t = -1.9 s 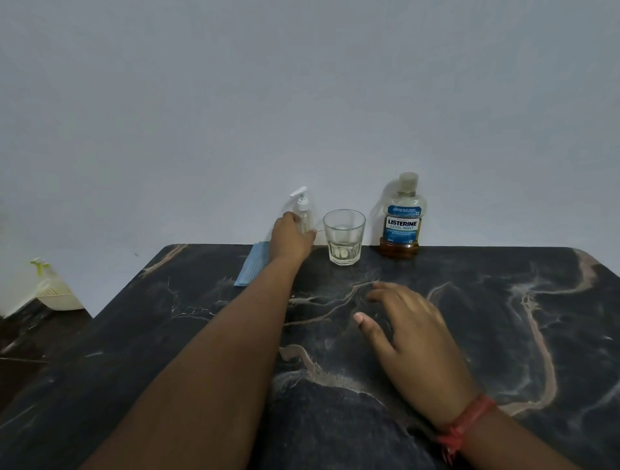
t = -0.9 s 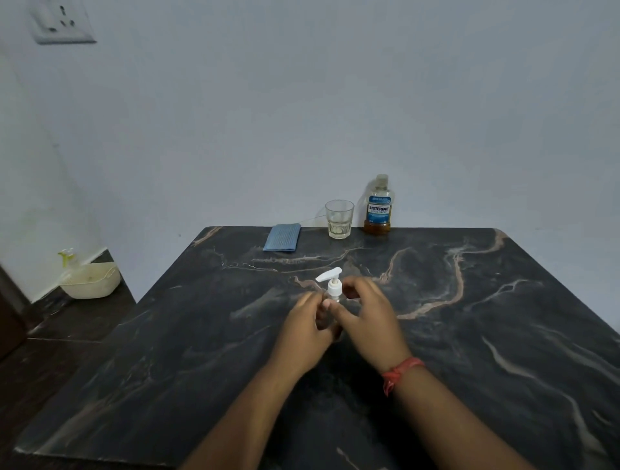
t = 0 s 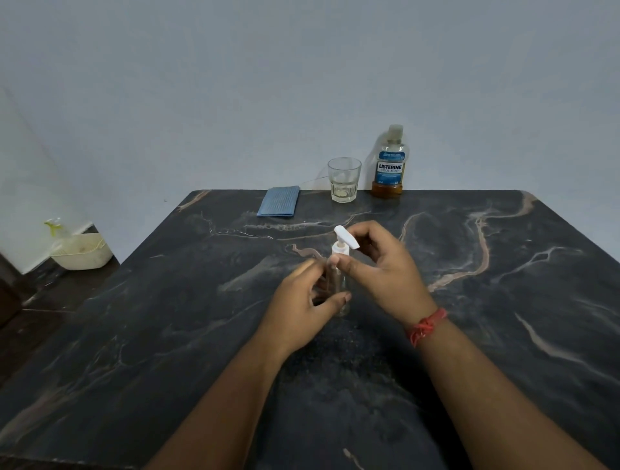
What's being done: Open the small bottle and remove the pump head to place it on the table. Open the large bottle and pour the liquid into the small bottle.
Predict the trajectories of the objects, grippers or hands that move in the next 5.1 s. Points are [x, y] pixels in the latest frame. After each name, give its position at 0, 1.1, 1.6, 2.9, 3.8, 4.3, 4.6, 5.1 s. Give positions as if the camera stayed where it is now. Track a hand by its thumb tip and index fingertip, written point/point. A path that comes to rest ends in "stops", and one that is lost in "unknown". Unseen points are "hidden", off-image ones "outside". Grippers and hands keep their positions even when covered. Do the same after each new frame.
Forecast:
small clear bottle: [338, 288] [338, 288] [337, 288] [273, 235] [260, 211] stops
white pump head with tube: [342, 244] [339, 246] [340, 247] [325, 241] [298, 226] stops
left hand: [348, 291]/[343, 264] [348, 291]/[343, 276] [348, 290]/[342, 269] [281, 240]/[272, 220] [261, 224]/[244, 211] [311, 273]/[290, 254] [305, 297]/[279, 267] [305, 296]/[283, 263]
right hand: [332, 256]/[339, 235] [344, 251]/[336, 233] [338, 257]/[333, 231] [316, 244]/[331, 249] [290, 220]/[317, 219] [379, 226]/[400, 226] [396, 219]/[417, 215] [371, 170]/[405, 162]

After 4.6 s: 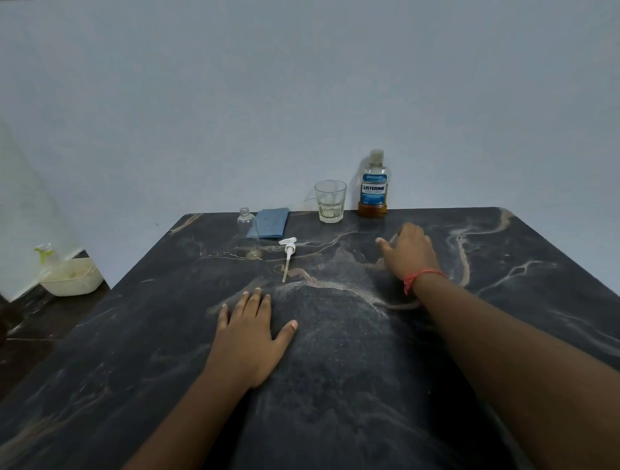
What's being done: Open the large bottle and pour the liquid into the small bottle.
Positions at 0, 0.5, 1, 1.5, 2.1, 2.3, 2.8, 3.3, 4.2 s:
Listerine mouthwash bottle: [374, 188] [374, 185] [377, 186] [383, 229] [397, 284] [392, 290] [383, 294] stops
white bottle cap: [377, 156] [375, 156] [378, 156] [385, 191] [402, 235] [396, 240] [386, 242] [390, 244] [393, 243]
left hand: [292, 317]/[267, 288] [291, 317]/[270, 284] [292, 317]/[271, 285] [292, 317]/[270, 288] [298, 323]/[278, 297] [340, 320]/[327, 293] [380, 316]/[370, 283] stops
right hand: [379, 239]/[400, 234] [355, 191]/[388, 183] [358, 198]/[383, 190] [358, 241]/[390, 231] [367, 298]/[408, 281] [363, 307]/[403, 287] [432, 253]/[430, 232] [369, 245]/[391, 244] [387, 243]/[376, 213]

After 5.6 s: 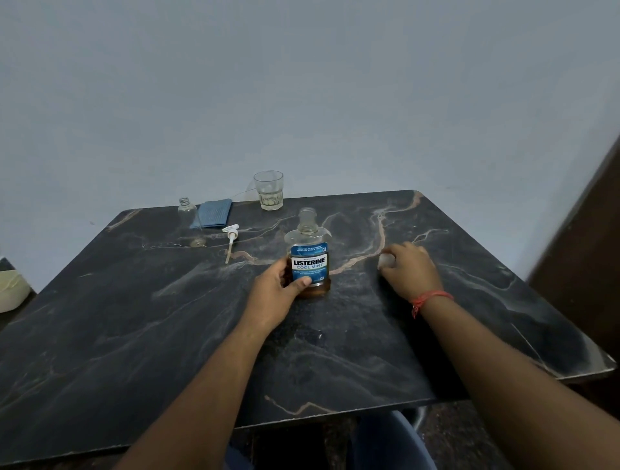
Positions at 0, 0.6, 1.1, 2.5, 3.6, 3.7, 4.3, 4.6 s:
small clear bottle: [191, 223] [191, 223] [191, 223] [188, 218] [268, 262] stops
Listerine mouthwash bottle: [308, 259] [309, 258] [346, 243] [347, 243] [347, 243] [347, 243] [343, 248] [326, 248]
left hand: [306, 279]/[297, 254] [307, 280]/[302, 255] [343, 265]/[338, 243] [201, 225]/[181, 214] [281, 276]/[269, 265] stops
right hand: [388, 261]/[383, 254] [317, 269]/[316, 245] [354, 252]/[352, 231] [268, 284]/[277, 263] [349, 250]/[357, 241] [365, 239]/[385, 226] [346, 257]/[349, 241] [333, 256]/[333, 236]

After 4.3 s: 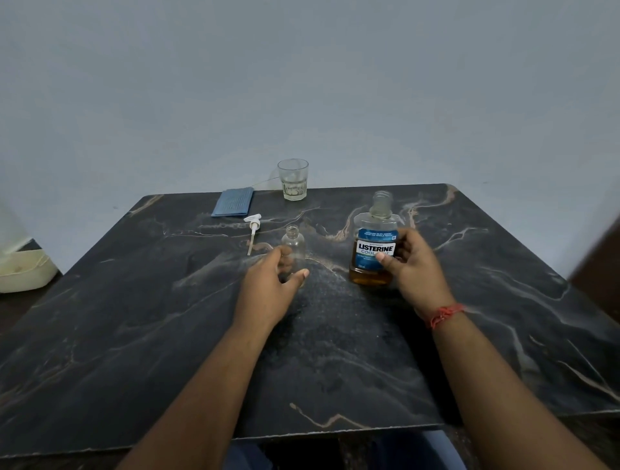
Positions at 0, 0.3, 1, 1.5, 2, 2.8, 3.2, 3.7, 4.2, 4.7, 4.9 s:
Listerine mouthwash bottle: [376, 245] [359, 245] [358, 240] [359, 237] [361, 233] [362, 228] [360, 227] stops
left hand: [305, 271]/[290, 251] [304, 270]/[292, 256] [300, 267]/[283, 237] stops
right hand: [379, 256]/[383, 238] [365, 254]/[367, 232] [379, 253]/[360, 219] [382, 248]/[365, 216] [388, 245]/[365, 213] [393, 231]/[361, 204] [394, 228]/[361, 202] [390, 228]/[357, 200] [389, 228]/[358, 199] [391, 225]/[357, 197] [392, 223]/[357, 195]

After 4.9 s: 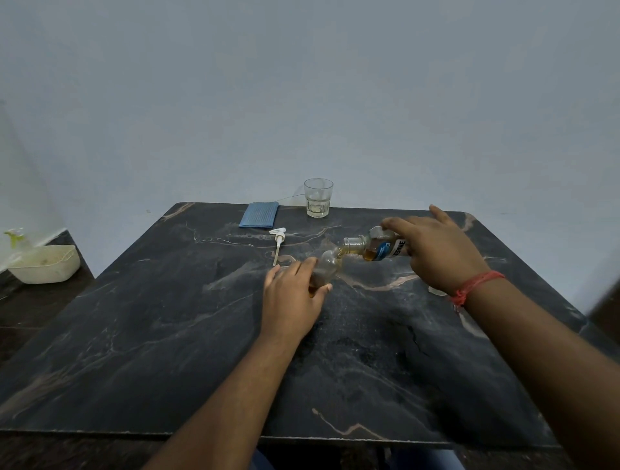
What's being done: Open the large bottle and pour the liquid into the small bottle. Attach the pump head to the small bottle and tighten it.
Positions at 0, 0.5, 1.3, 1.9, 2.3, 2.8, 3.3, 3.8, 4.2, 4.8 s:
small clear bottle: [325, 269] [324, 270] [321, 269] [319, 271] [318, 271] [316, 272] [241, 268] [229, 267] stops
Listerine mouthwash bottle: [384, 244] [383, 244] [379, 260] [388, 265] stops
left hand: [329, 281]/[313, 255] [329, 281]/[313, 255] [332, 281]/[314, 256] [331, 284]/[313, 266] [330, 285]/[313, 263] [328, 283]/[313, 263] [251, 282]/[242, 264] [239, 278]/[217, 254] [239, 275]/[215, 251] [237, 277]/[222, 250]
right hand: [415, 246]/[384, 218] [416, 244]/[384, 215] [398, 270]/[381, 242] [390, 273]/[392, 249] [391, 275]/[389, 250] [398, 278]/[411, 260] [305, 301]/[313, 280] [268, 242]/[285, 237] [274, 235]/[279, 234] [278, 234]/[281, 235]

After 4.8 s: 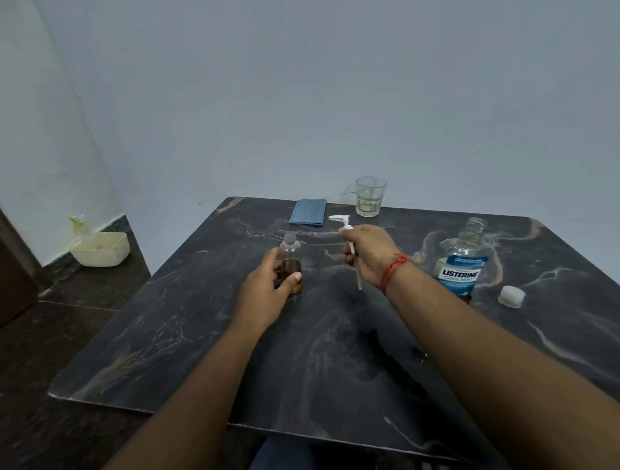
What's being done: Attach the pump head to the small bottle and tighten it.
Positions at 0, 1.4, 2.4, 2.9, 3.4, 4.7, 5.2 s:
small clear bottle: [291, 265] [319, 278] [323, 279] [321, 277] [322, 279] [310, 268] [310, 268]
white pump head with tube: [346, 229] [322, 239] [325, 242] [321, 240] [321, 241] [310, 233] [310, 233]
left hand: [297, 274]/[282, 246] [332, 285]/[318, 257] [327, 286]/[317, 255] [332, 285]/[315, 254] [333, 285]/[319, 255] [291, 271]/[277, 241] [286, 241]/[269, 217]
right hand: [339, 233]/[342, 234] [320, 248]/[323, 233] [314, 255]/[321, 236] [328, 242]/[323, 235] [325, 244]/[321, 238] [349, 247]/[361, 235] [350, 207]/[380, 203]

